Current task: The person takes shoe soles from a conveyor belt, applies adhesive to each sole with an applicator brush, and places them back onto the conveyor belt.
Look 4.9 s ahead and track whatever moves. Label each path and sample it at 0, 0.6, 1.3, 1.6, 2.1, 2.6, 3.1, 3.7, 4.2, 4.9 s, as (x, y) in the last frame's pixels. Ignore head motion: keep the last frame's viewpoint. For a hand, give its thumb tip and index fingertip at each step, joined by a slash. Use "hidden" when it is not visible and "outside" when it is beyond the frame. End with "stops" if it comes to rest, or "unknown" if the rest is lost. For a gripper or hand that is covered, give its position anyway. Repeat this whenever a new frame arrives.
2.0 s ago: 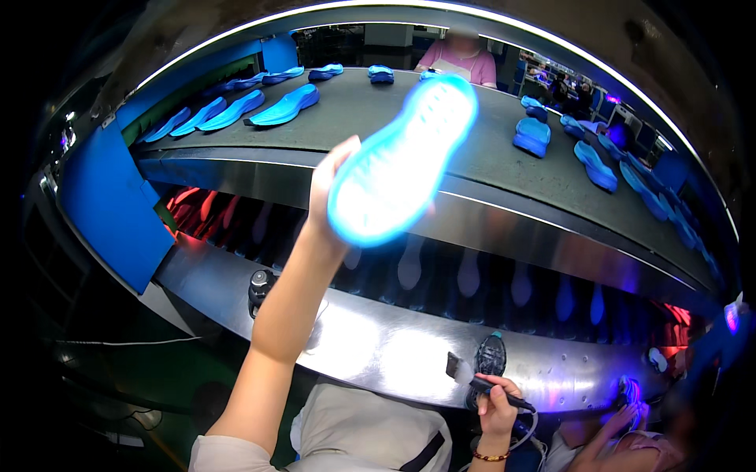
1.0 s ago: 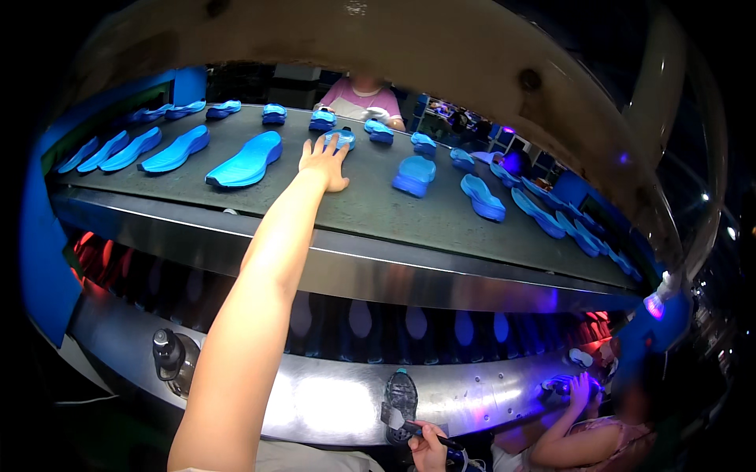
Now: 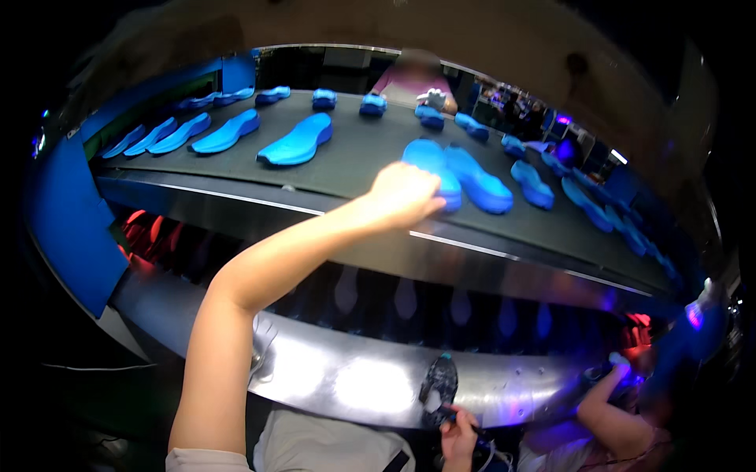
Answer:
black-handled adhesive brush: (449, 414) (466, 396) (396, 430) (416, 382) (423, 403) (419, 432) (417, 427) (437, 431) (436, 407) (417, 427)
blue shoe sole: (430, 173) (355, 374) (356, 376) (375, 388) (364, 359) (357, 338) (416, 343) (399, 401) (385, 379) (366, 374)
left hand: (445, 209)/(431, 200) (331, 357)/(375, 367) (326, 350)/(373, 362) (337, 354)/(392, 368) (317, 335)/(388, 348) (303, 314)/(381, 326) (365, 347)/(399, 348) (386, 380)/(395, 393) (353, 346)/(373, 363) (332, 331)/(384, 346)
right hand: (465, 413)/(457, 407) (469, 399)/(468, 385) (382, 424)/(381, 415) (404, 389)/(404, 377) (409, 416)/(407, 402) (415, 431)/(412, 420) (415, 432)/(412, 416) (428, 438)/(419, 428) (431, 415)/(427, 404) (407, 427)/(405, 418)

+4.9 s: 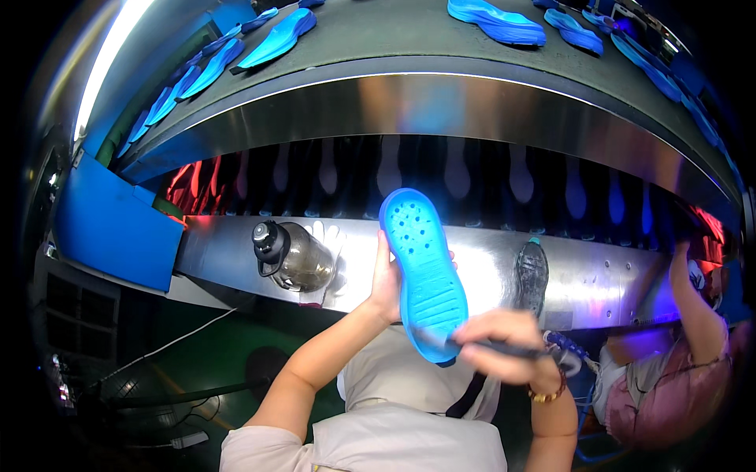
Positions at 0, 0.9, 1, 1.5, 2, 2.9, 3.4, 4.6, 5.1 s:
black-handled adhesive brush: (482, 345) (479, 321) (475, 340) (487, 328) (487, 351) (522, 287) (537, 308) (568, 300) (529, 261)
blue shoe sole: (424, 276) (451, 230) (447, 228) (459, 211) (477, 290) (478, 276) (444, 118) (364, 22) (364, 22)
blue shoe sole: (496, 22) (496, 22) (496, 22) (496, 22) (496, 22) (496, 22) (496, 22) (484, 111) (474, 290)
left hand: (378, 230)/(443, 238) (398, 240)/(453, 234) (403, 241)/(452, 235) (405, 221)/(454, 222) (453, 264)/(470, 278) (439, 265)/(464, 270) (368, 124)/(430, 119) (407, 184)/(433, 168) (434, 258)/(491, 273)
right hand: (470, 344)/(468, 334) (477, 330)/(479, 312) (473, 341)/(473, 324) (482, 333)/(479, 317) (484, 352)/(474, 342) (514, 290)/(507, 284) (540, 306)/(530, 300) (567, 299)/(566, 284) (518, 263)/(516, 251)

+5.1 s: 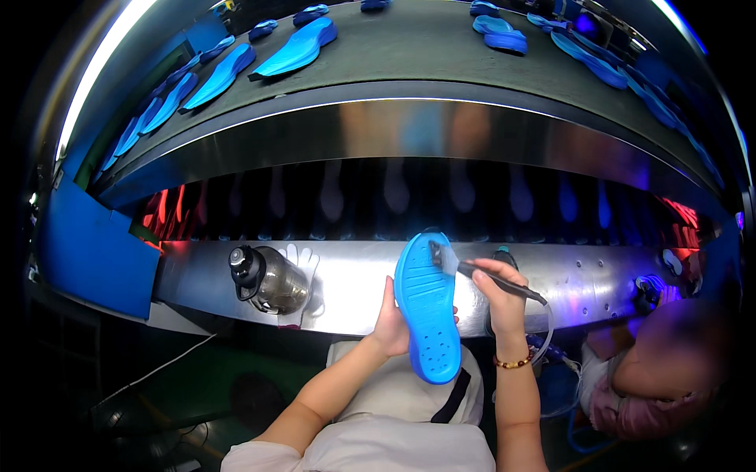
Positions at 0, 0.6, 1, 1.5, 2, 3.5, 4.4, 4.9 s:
black-handled adhesive brush: (484, 274) (480, 291) (464, 332) (465, 325) (463, 335) (479, 310) (465, 360) (482, 348)
blue shoe sole: (428, 307) (421, 307) (414, 294) (385, 254) (451, 242) (401, 279) (415, 286) (411, 284)
left hand: (390, 277)/(448, 288) (376, 272)/(441, 282) (356, 265)/(427, 265) (321, 247)/(404, 233) (386, 269)/(432, 255) (358, 244)/(419, 246) (367, 242)/(434, 249) (409, 252)/(433, 256)
right hand: (472, 276)/(470, 264) (464, 307)/(461, 287) (457, 340)/(451, 325) (463, 340)/(459, 323) (462, 343)/(455, 324) (474, 320)/(470, 304) (459, 363)/(453, 350) (473, 377)/(466, 360)

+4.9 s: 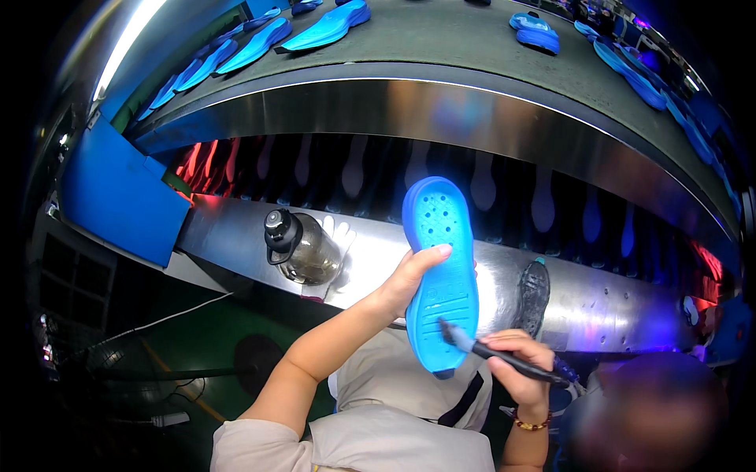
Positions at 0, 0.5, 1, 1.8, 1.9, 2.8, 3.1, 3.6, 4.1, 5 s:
black-handled adhesive brush: (496, 354) (504, 337) (496, 362) (523, 360) (525, 361) (548, 286) (560, 328) (555, 336) (548, 329) (569, 338)
blue shoe sole: (441, 276) (487, 239) (501, 226) (499, 308) (502, 311) (484, 272) (475, 127) (405, 11) stops
blue shoe sole: (534, 33) (534, 33) (534, 33) (534, 33) (534, 33) (534, 33) (534, 33) (534, 33) (505, 51) (582, 68)
left hand: (445, 244)/(466, 251) (413, 249)/(476, 238) (422, 232)/(482, 231) (476, 274)/(497, 287) (478, 278)/(497, 288) (448, 250)/(475, 252) (370, 101)/(456, 111) outside/(510, 2) (523, 51)/(478, 40) (596, 79)/(552, 60)
right hand: (480, 381)/(478, 363) (506, 346)/(502, 328) (502, 358)/(508, 339) (514, 368)/(504, 358) (512, 369)/(502, 359) (544, 286)/(543, 274) (576, 335)/(563, 318) (567, 333)/(558, 326) (561, 326)/(551, 320) (582, 338)/(576, 331)

